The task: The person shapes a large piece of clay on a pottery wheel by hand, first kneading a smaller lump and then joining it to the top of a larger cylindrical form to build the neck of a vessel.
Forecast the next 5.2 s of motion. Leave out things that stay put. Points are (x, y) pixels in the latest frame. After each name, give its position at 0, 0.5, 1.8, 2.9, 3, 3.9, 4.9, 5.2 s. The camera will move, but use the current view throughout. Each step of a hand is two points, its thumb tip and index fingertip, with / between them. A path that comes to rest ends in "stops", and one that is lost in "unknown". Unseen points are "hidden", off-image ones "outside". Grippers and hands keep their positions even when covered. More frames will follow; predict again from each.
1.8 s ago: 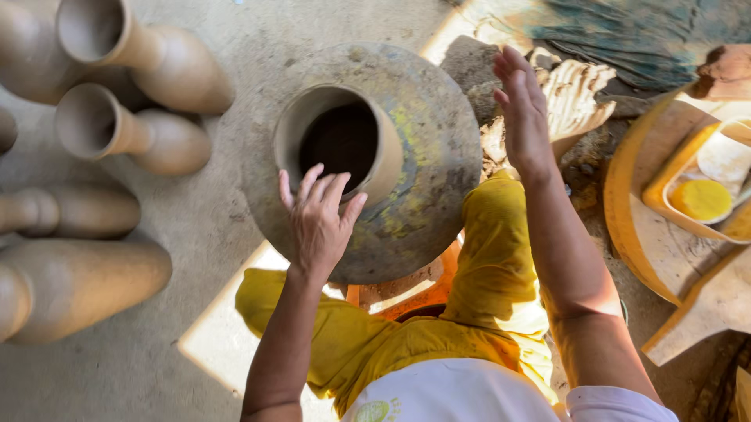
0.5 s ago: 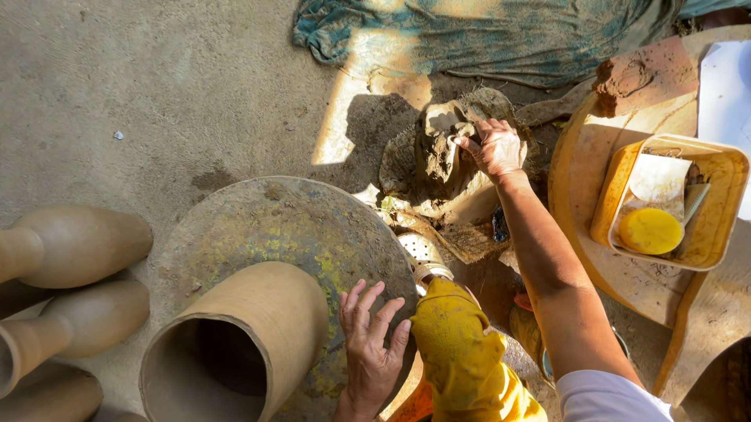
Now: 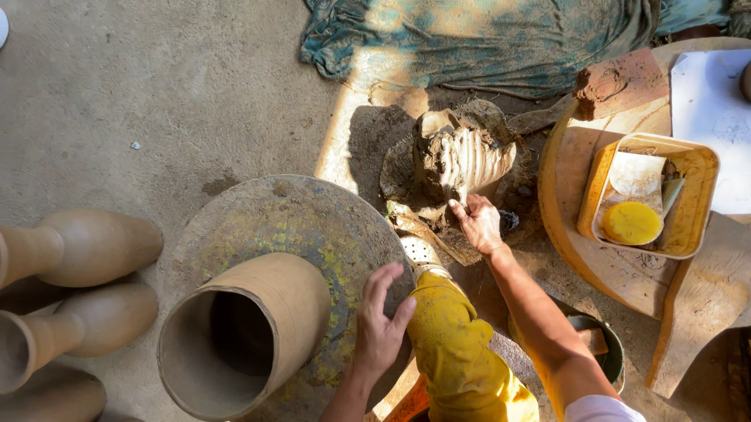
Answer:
grey-brown lump of wet clay: (474, 207) (405, 239) (390, 291) outside outside outside (365, 361) (377, 392)
left hand: (416, 295)/(400, 265) (389, 239)/(383, 223) (355, 288)/(374, 248) outside/(371, 395) outside/(373, 421) outside (321, 345)/(349, 325) (339, 354)/(393, 345)
right hand: (448, 199)/(459, 206) (423, 210)/(422, 193) (456, 244)/(460, 235) outside/(402, 371) outside/(380, 412) outside/(369, 405) outside outside/(364, 403)

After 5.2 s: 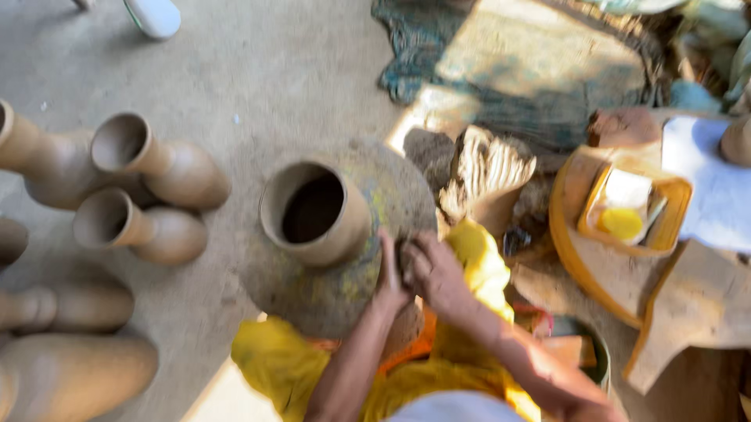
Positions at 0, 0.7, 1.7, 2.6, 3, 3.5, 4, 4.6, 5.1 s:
grey-brown lump of wet clay: (408, 263) (372, 305) (373, 339) (411, 308) (375, 298) (384, 296) (374, 297) (376, 283) (384, 271)
left hand: (379, 243)/(423, 248) (354, 267)/(381, 265) (331, 310)/(379, 295) (410, 317)/(382, 241) (381, 289)/(372, 270) (354, 314)/(301, 241) (365, 287)/(359, 270) (397, 292)/(385, 262) (382, 288)/(332, 224)
right hand: (401, 279)/(405, 244) (485, 195)/(498, 150) (494, 197)/(500, 194) (427, 344)/(422, 244) (383, 336)/(386, 274) (396, 342)/(391, 245) (409, 357)/(408, 243) (389, 321)/(398, 243) (390, 322)/(406, 230)

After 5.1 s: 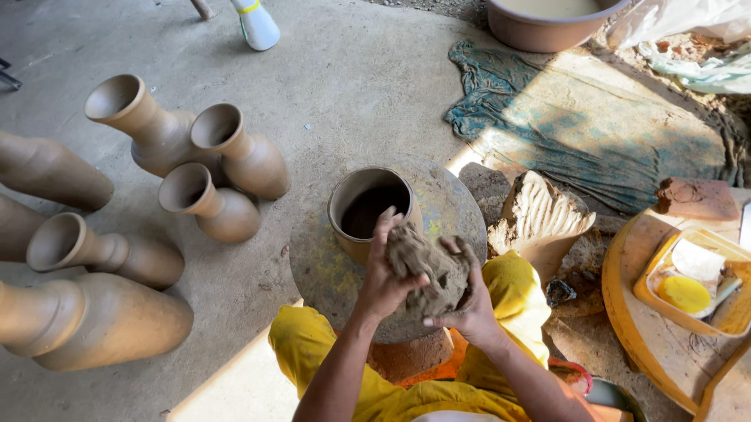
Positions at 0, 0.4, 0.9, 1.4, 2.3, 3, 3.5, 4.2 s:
grey-brown lump of wet clay: (429, 272) (410, 278) (428, 258) (419, 271) (446, 249) (461, 288) (452, 297) (463, 263)
left hand: (430, 282)/(391, 218) (422, 277)/(416, 260) (446, 293)/(433, 239) (433, 287)/(425, 257) (452, 287)/(410, 224) (466, 324)/(447, 299) (461, 346)/(463, 281) (458, 314)/(442, 260)
right hand: (423, 324)/(454, 243) (416, 340)/(436, 255) (416, 306)/(451, 240) (432, 340)/(448, 245) (420, 312)/(430, 251) (458, 269)/(471, 232) (443, 297)/(435, 248) (445, 269)/(468, 216)

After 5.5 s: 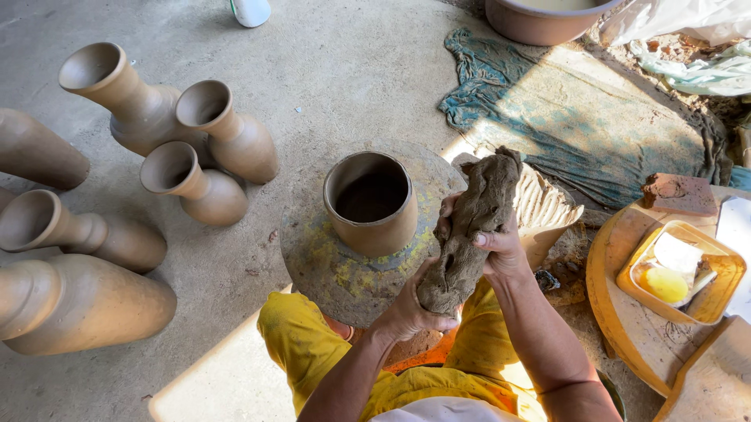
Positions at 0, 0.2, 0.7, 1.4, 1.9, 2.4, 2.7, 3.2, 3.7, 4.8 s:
grey-brown lump of wet clay: (472, 232) (475, 229) (464, 243) (452, 238) (449, 233) (442, 264) (454, 262) (497, 228) (465, 204) (467, 212)
left hand: (456, 325)/(456, 262) (448, 327)/(425, 234) (446, 317)/(385, 242) (455, 318)/(447, 234) (455, 294)/(439, 261) (457, 336)/(451, 233) (439, 330)/(442, 236) (453, 320)/(453, 247) (379, 243)/(393, 183) (365, 217)/(328, 197)
right hand: (473, 242)/(467, 185) (472, 237)/(469, 181) (440, 250)/(459, 189) (447, 241)/(447, 181) (455, 235)/(471, 152) (436, 293)/(420, 246) (451, 266)/(442, 223) (510, 204)/(533, 169) (513, 177)/(541, 160) (523, 187)/(544, 166)

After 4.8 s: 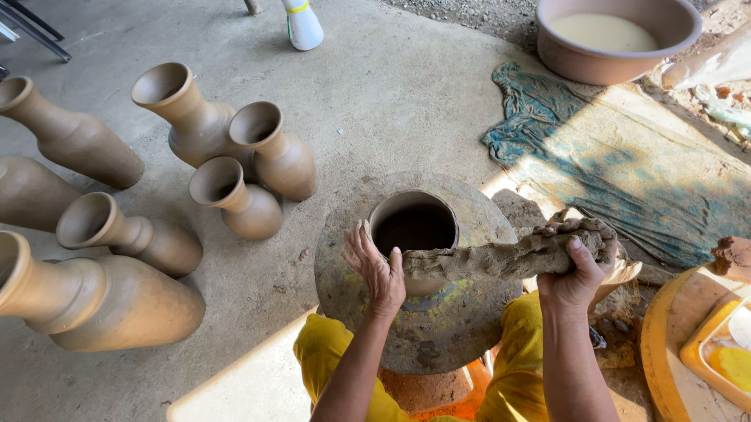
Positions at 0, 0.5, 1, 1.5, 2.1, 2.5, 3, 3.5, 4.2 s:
grey-brown lump of wet clay: (507, 257) (500, 255) (497, 240) (493, 223) (494, 207) (490, 197) (484, 204) (477, 222) (479, 232)
left hand: (398, 246)/(365, 222) (411, 279)/(408, 208) (410, 293)/(429, 217) (427, 292)/(433, 211) (448, 280)/(437, 208) (456, 276)/(436, 198) (409, 239)/(369, 203) (357, 293)/(332, 285) (427, 293)/(442, 212)
right hand: (572, 240)/(596, 221) (565, 234)/(590, 215) (550, 207)/(565, 192) (539, 184)/(552, 170) (524, 161)/(536, 150) (515, 152)/(526, 141) (523, 148)/(533, 138) (527, 168)/(540, 159) (509, 194)/(523, 185)

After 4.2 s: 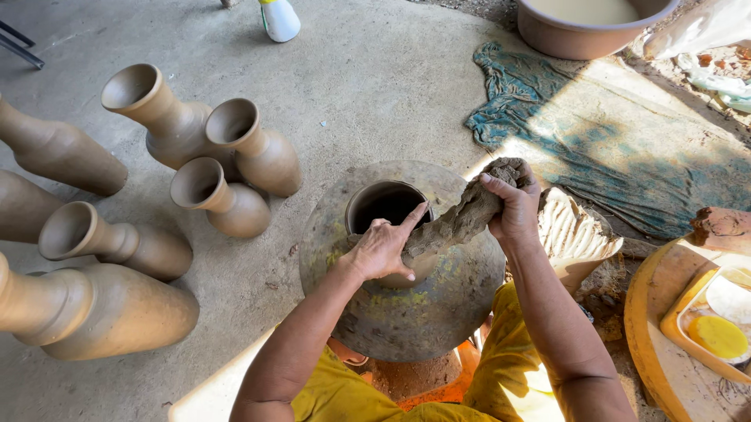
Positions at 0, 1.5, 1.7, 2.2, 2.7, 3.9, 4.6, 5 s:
grey-brown lump of wet clay: (460, 218) (452, 212) (451, 209) (450, 200) (446, 196) (444, 221) (441, 228) (439, 229)
left hand: (415, 283)/(423, 201) (413, 272)/(420, 203) (427, 286)/(423, 193) (440, 274)/(422, 182) (440, 260)/(413, 181) (404, 248)/(377, 196) (404, 282)/(417, 205) (404, 283)/(415, 207)
right hand: (485, 177)/(499, 167) (469, 174)/(481, 165) (466, 171)/(476, 161) (460, 160)/(470, 149) (455, 154)/(474, 143) (468, 202)/(469, 187) (456, 211)/(458, 200) (454, 213)/(457, 201)

